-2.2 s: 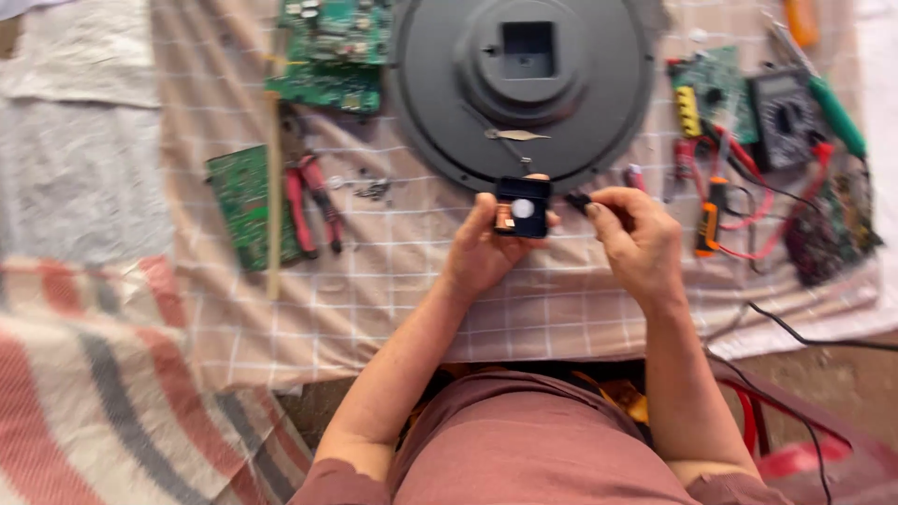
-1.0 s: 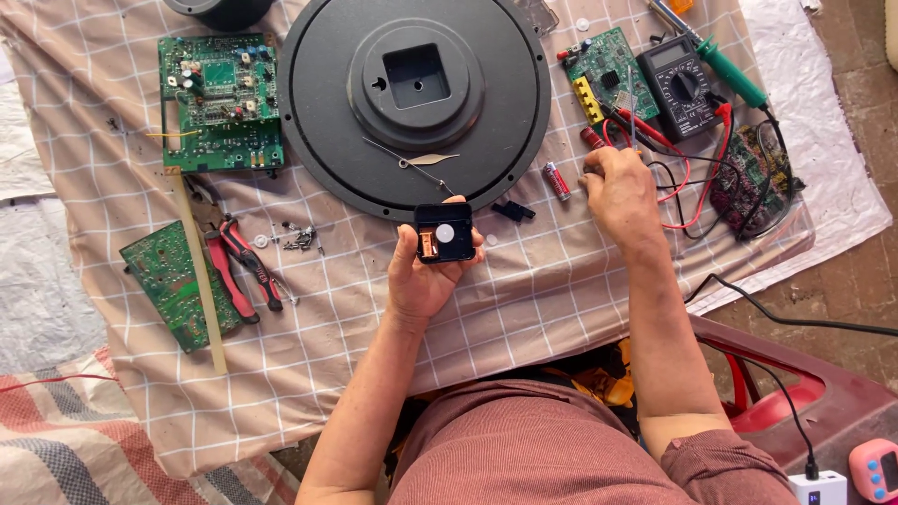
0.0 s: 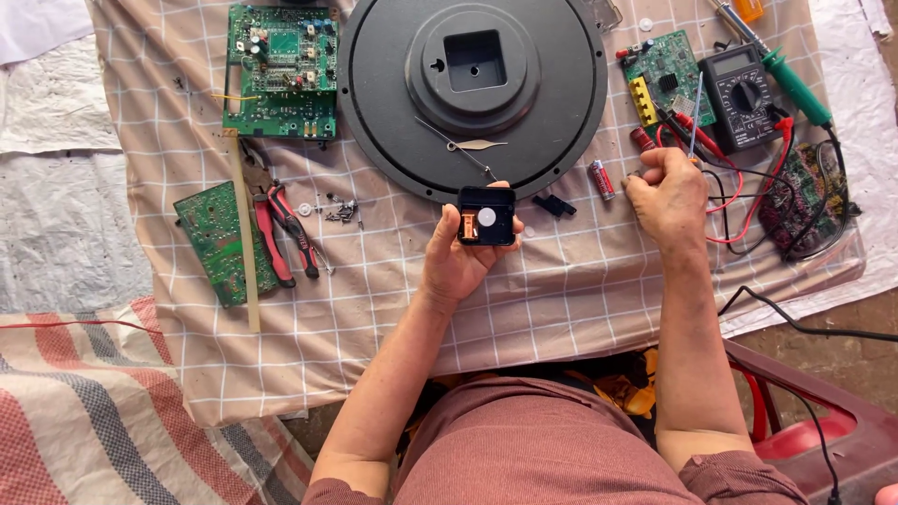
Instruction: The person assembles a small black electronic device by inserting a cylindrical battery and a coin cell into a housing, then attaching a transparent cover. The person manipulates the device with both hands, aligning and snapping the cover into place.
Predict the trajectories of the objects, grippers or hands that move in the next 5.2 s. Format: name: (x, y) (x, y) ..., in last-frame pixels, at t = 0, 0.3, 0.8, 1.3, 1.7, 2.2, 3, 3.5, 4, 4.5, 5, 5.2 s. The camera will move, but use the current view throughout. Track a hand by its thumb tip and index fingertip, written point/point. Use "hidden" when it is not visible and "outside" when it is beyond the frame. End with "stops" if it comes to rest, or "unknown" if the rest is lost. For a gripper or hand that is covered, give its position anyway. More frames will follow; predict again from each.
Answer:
black clock movement housing: (487, 216) (486, 215) (488, 215) (489, 215) (490, 216) (491, 217) (489, 217) (487, 216) (489, 214) (487, 215) (483, 213) (466, 209)
small dark metal strip: (629, 178) (632, 187) (576, 201) (498, 229) (493, 232) (494, 233) (490, 235) (489, 235) (492, 236) (491, 234) (488, 231) (474, 227)
left hand: (445, 208)/(503, 185) (446, 206)/(503, 185) (448, 206)/(505, 182) (456, 209)/(501, 185) (457, 206)/(498, 192) (458, 205)/(493, 195) (458, 204)/(492, 194) (452, 203)/(499, 188) (449, 205)/(502, 186) (446, 207)/(501, 182) (439, 206)/(497, 181) (421, 203)/(482, 176)
right hand: (632, 180)/(644, 161) (621, 188)/(622, 178) (578, 203)/(587, 188) (510, 228)/(507, 219) (505, 223)/(498, 222) (506, 222)/(500, 222) (499, 227)/(486, 227) (509, 219)/(493, 217) (511, 232)/(488, 230) (517, 222)/(489, 224) (549, 211)/(534, 202) (579, 200)/(576, 190)

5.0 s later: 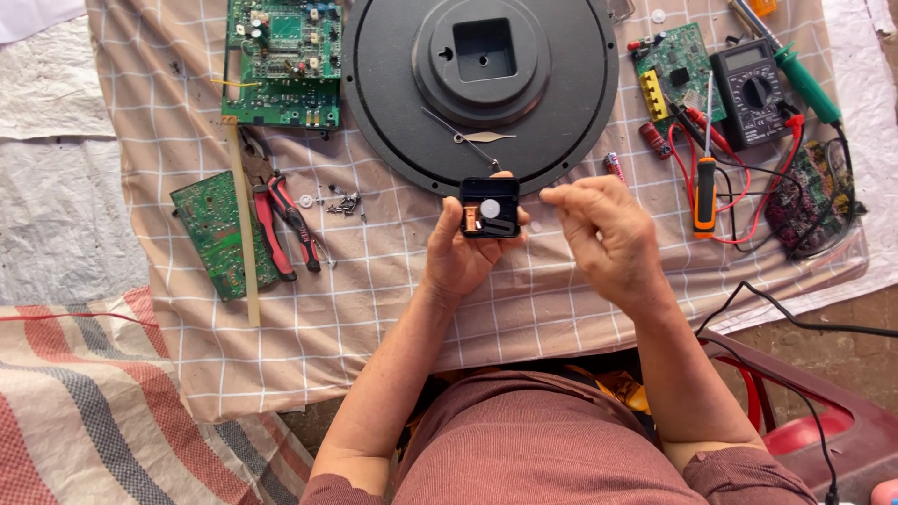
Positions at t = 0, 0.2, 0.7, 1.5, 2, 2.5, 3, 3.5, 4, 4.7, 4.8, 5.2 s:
transparent plastic cover: (622, 8) (622, 8) (622, 8) (622, 8) (622, 8) (622, 8) (622, 8) (622, 8) (622, 8) (622, 8) outside (555, 92)
small translucent gear: hidden hidden hidden (528, 217) (513, 216) stops
left hand: (446, 199)/(504, 175) (426, 196)/(489, 169) (434, 198)/(496, 170) (452, 203)/(506, 175) (458, 205)/(505, 175) (457, 203)/(508, 177) (452, 200)/(507, 177) stops
right hand: (560, 206)/(545, 196) (590, 195)/(587, 185) (538, 232)/(536, 219) (538, 217)/(538, 215) (520, 212)/(520, 210) (537, 211)/(522, 204) (538, 209)/(527, 201) (558, 220)/(551, 213) (597, 151)/(589, 145) (625, 23)/(622, 14) (634, 10)/(629, 8) (627, 116)/(631, 113)

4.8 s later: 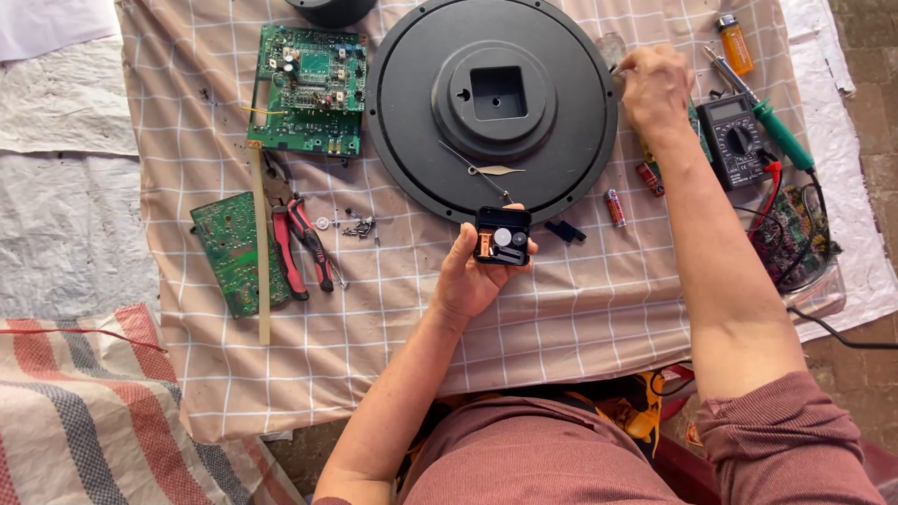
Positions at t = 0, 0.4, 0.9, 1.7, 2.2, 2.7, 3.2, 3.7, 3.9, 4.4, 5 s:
transparent plastic cover: (612, 53) (598, 143) (583, 218) (588, 214) (602, 197) (605, 189) (600, 199) (569, 244) (540, 255) (525, 253) (523, 252)
right hand: (632, 68)/(627, 66) (633, 160)/(636, 158) (597, 225)/(590, 218) (576, 231)/(583, 206) (581, 226)/(618, 184) (576, 215)/(603, 183) (575, 215)/(601, 182) (539, 269)/(557, 214) (521, 277)/(529, 228) stops

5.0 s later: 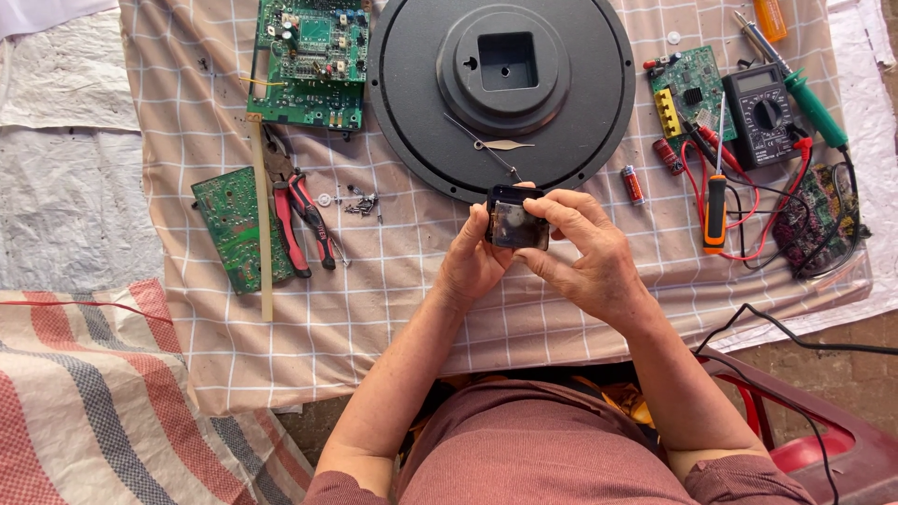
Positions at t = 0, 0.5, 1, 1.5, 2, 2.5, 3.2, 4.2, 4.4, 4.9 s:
transparent plastic cover: (519, 226) (520, 224) (519, 226) (590, 170) (584, 182) (549, 163) (548, 156) (579, 200) (549, 217) (530, 220)
small translucent gear: hidden hidden hidden (530, 216) (528, 217) (530, 216) (529, 217) (524, 198) (525, 198) hidden
left hand: (478, 204)/(525, 182) (480, 201)/(518, 189) (479, 203)/(520, 186) (476, 204)/(519, 189) (472, 203)/(520, 187) (473, 207)/(523, 186) (472, 206)/(522, 186) (484, 219)/(509, 178) (496, 226)/(515, 178) (506, 238)/(524, 179)
right hand: (520, 252)/(529, 203) (520, 251)/(528, 207) (519, 253)/(528, 211) (579, 190)/(586, 173) (563, 200)/(598, 153) (561, 206)/(568, 171) (570, 186)/(537, 144) (556, 231)/(586, 175) (526, 246)/(560, 188) (512, 246)/(542, 194)

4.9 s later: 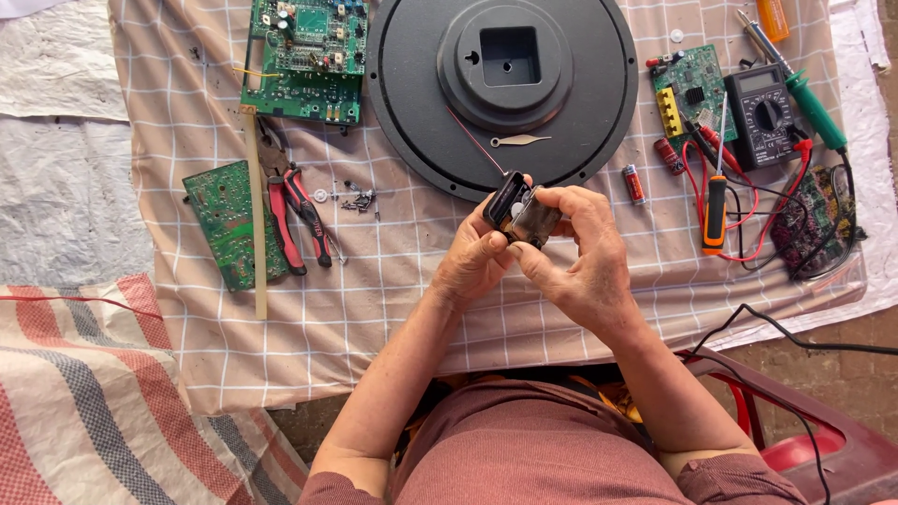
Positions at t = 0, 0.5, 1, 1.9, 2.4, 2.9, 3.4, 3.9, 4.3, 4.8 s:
black clock movement housing: (515, 209) (515, 212) (525, 215) (525, 214) (525, 219) stops
left hand: (507, 239)/(525, 178) (507, 248)/(524, 184) (511, 245)/(524, 187) (495, 206)/(523, 183) (493, 202)/(524, 183) (490, 202)/(523, 184) (491, 200)/(524, 183) (483, 200)/(525, 184) (493, 204)/(525, 186) (504, 210)/(521, 190)
right hand: (513, 247)/(545, 194) (509, 253)/(538, 195) (514, 256)/(549, 199) (551, 236)/(557, 213) (544, 244)/(556, 204) (540, 252)/(552, 208) (526, 264)/(551, 210) stops

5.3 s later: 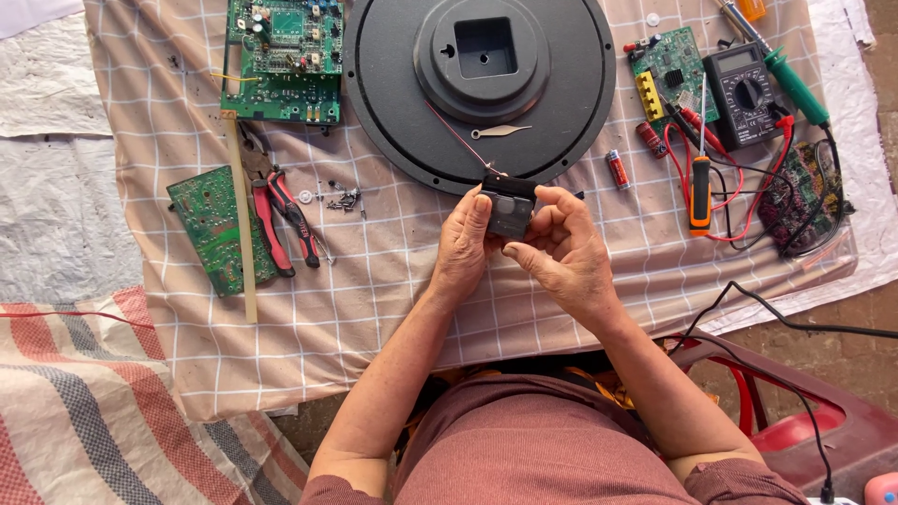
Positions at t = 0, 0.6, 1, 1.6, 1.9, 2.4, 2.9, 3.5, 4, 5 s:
black clock movement housing: (507, 205) (508, 206) (507, 207) (515, 206) (523, 212) (529, 222) (519, 187) (466, 156) (479, 166) (468, 177)
transparent plastic cover: (505, 215) (506, 214) (506, 215) (514, 214) (523, 220) (533, 230) (530, 190) (474, 150) (488, 159) (533, 124)
left hand: (486, 194)/(502, 177) (489, 198)/(503, 185) (492, 201)/(503, 186) (496, 203)/(508, 184) (493, 203)/(514, 187) (491, 174)/(530, 203) (485, 156)/(528, 182) (433, 160)/(459, 116) (452, 174)/(472, 122) (427, 157)/(479, 140)
right hand: (510, 249)/(541, 193) (516, 235)/(539, 196) (515, 235)/(539, 200) (525, 229)/(536, 202) (537, 230)/(540, 207) (557, 231)/(540, 210) (550, 184)/(532, 163) (477, 165)/(493, 90) (463, 192)/(465, 108) (540, 161)/(536, 93)

